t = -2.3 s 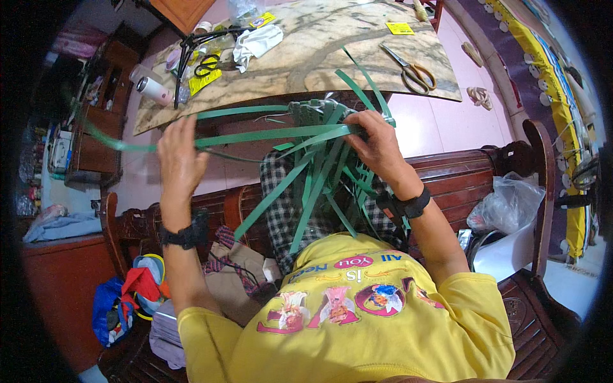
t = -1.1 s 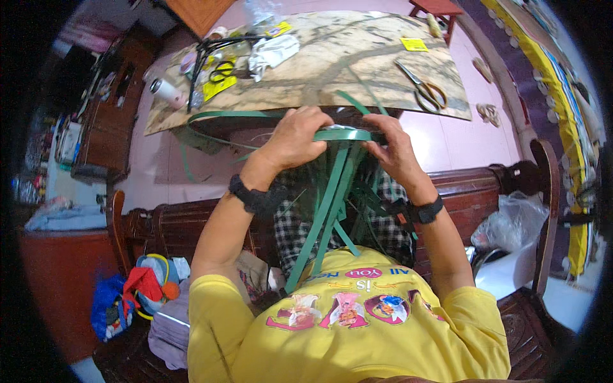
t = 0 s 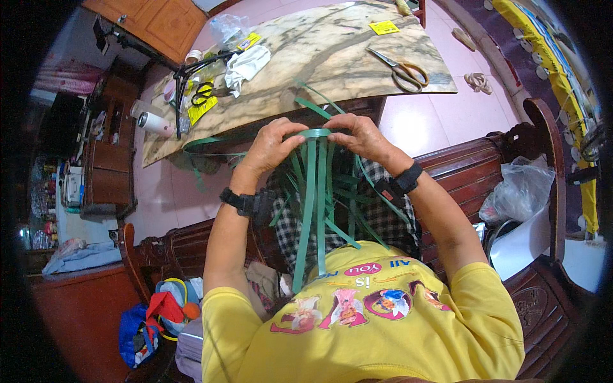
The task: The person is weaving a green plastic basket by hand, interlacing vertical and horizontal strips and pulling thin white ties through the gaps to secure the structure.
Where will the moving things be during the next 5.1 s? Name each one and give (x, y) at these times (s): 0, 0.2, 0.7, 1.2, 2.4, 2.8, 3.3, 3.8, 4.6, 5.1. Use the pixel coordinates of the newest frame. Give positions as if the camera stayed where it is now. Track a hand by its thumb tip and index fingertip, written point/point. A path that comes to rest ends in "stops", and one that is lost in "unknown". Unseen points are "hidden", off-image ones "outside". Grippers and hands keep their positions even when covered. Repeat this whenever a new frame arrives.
green woven plastic basket: (316, 140) (311, 143) (306, 145) (309, 142) (307, 133) (307, 133) (313, 135) (316, 143) (307, 134) (304, 138)
left hand: (299, 141)/(302, 131) (293, 146)/(296, 134) (294, 148)/(295, 133) (297, 149)/(300, 130) (295, 137)/(299, 123) (304, 134)/(301, 124) (311, 140)/(310, 134) (314, 151)/(314, 145) (332, 159)/(322, 148) (323, 173)/(321, 151)
right hand: (329, 139)/(325, 128) (329, 144)/(324, 128) (323, 145)/(317, 132) (330, 140)/(326, 123) (343, 165)/(336, 157) (333, 146)/(326, 146) (308, 83)/(308, 95) (295, 98)/(297, 107) (336, 97)/(319, 78) (371, 139)/(366, 123)

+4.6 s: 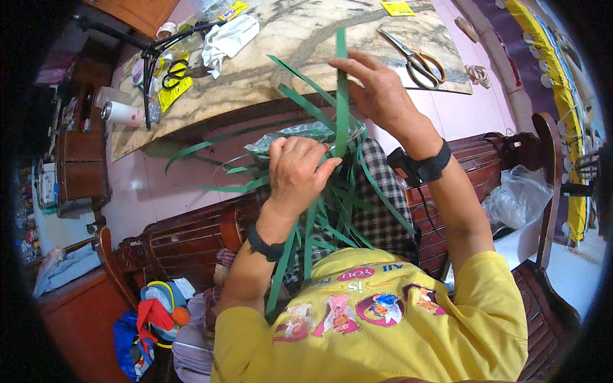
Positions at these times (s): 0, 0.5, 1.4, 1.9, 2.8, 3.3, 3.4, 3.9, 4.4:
green woven plastic basket: (308, 132) (303, 136) (307, 141) (308, 142) (306, 144) stops
left hand: (336, 162)/(325, 150) (325, 179)/(325, 155) (333, 200)/(336, 175) (335, 196)/(336, 176) (340, 203)/(339, 180) (341, 203)/(339, 183) (341, 202)/(339, 183) (339, 196)/(337, 178) (332, 192)/(333, 174)
right hand: (346, 89)/(329, 63) (386, 145)/(383, 125) (371, 202)/(375, 193) (365, 204)/(364, 192) (389, 155)/(372, 174) (372, 150)/(362, 176) (369, 153)/(359, 176) (361, 185)/(355, 177) (358, 203)/(345, 188)

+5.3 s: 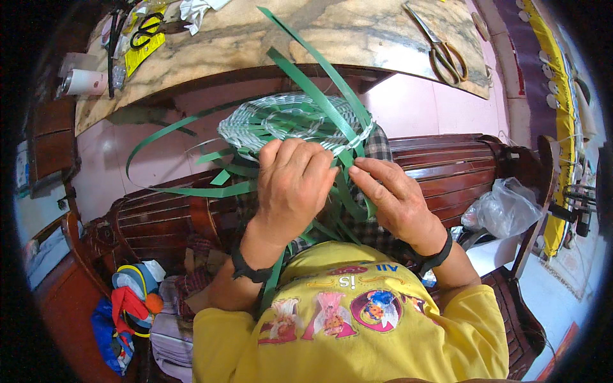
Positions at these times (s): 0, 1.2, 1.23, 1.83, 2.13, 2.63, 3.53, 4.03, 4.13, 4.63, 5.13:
green woven plastic basket: (297, 123) (289, 123) (291, 122) (297, 123) (298, 119) (302, 117) (307, 117) (311, 118) (311, 116) (309, 120) (306, 120)
left hand: (327, 173)/(329, 156) (351, 186)/(331, 157) (352, 185)/(332, 155) (335, 170)/(330, 153) (334, 167)/(325, 149) (333, 158)/(324, 142) (305, 132)/(299, 113) (310, 130)/(303, 114) (311, 129)/(304, 114) (311, 130)/(307, 114) (298, 136)/(292, 118)
right hand: (372, 193)/(355, 169) (321, 128)/(336, 121) (319, 127)/(334, 120) (270, 46)/(288, 52) outside/(296, 11) (285, 53)/(290, 68) (335, 128)/(335, 97) (337, 118)/(335, 103) (336, 118)/(336, 106) (333, 117)/(333, 109) (345, 130)/(341, 131)

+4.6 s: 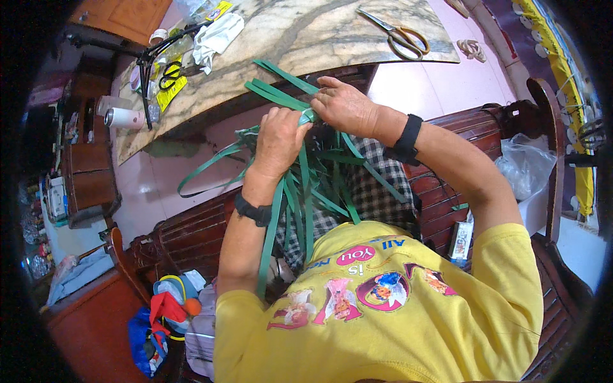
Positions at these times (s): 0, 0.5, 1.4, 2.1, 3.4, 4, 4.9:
green woven plastic basket: (304, 118) (297, 116) (291, 119) (299, 120) (301, 108) (310, 112) (315, 122)
left hand: (306, 125)/(300, 114) (293, 128)/(286, 116) (313, 144)/(304, 132) (290, 138)/(290, 117) (295, 114)/(292, 99) (303, 115)/(300, 101) (333, 165)/(337, 152)
right hand: (322, 112)/(321, 106) (328, 116)/(328, 120) (321, 109)/(324, 135) (332, 124)/(328, 146) (323, 183)/(307, 162) (361, 123)/(349, 145) (386, 172)/(389, 200)

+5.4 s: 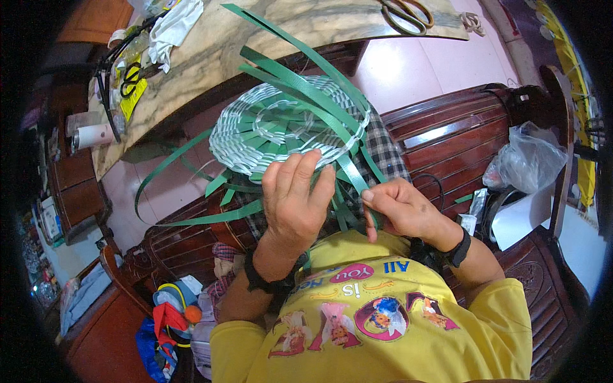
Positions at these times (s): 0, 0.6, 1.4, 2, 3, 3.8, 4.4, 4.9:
left hand: (323, 179)/(325, 168) (341, 189)/(346, 173) (350, 189)/(354, 170) (361, 191)/(360, 175) (355, 188)/(353, 169) (345, 171)/(349, 158) (343, 173)/(351, 156) (342, 177)/(347, 156)
right hand: (362, 192)/(371, 227) (388, 186)/(402, 220) (370, 172)/(377, 200) (382, 172)/(384, 191) (360, 163)/(363, 192) (354, 150)/(362, 184) (380, 200)/(388, 207) (379, 210)/(389, 209)

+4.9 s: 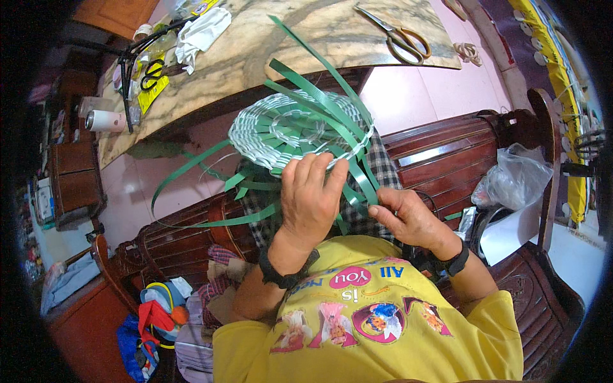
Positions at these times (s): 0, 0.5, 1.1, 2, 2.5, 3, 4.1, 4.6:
green woven plastic basket: (300, 129) (299, 130) (289, 127) (285, 127) (293, 120) (259, 127) (301, 116) (290, 119)
left hand: (337, 180)/(343, 160) (344, 187)/(359, 165) (349, 181)/(365, 158) (317, 163)/(320, 147) (335, 159)/(314, 136) (327, 146)/(319, 124) (322, 155)/(320, 128) (320, 156)/(320, 122)
right hand: (369, 211)/(379, 212) (355, 206)/(362, 204) (341, 141)/(346, 137) (234, 50)/(239, 47) (241, 15)/(247, 14) (225, 27)/(227, 24) (241, 11)/(256, 14) (350, 143)/(333, 122)

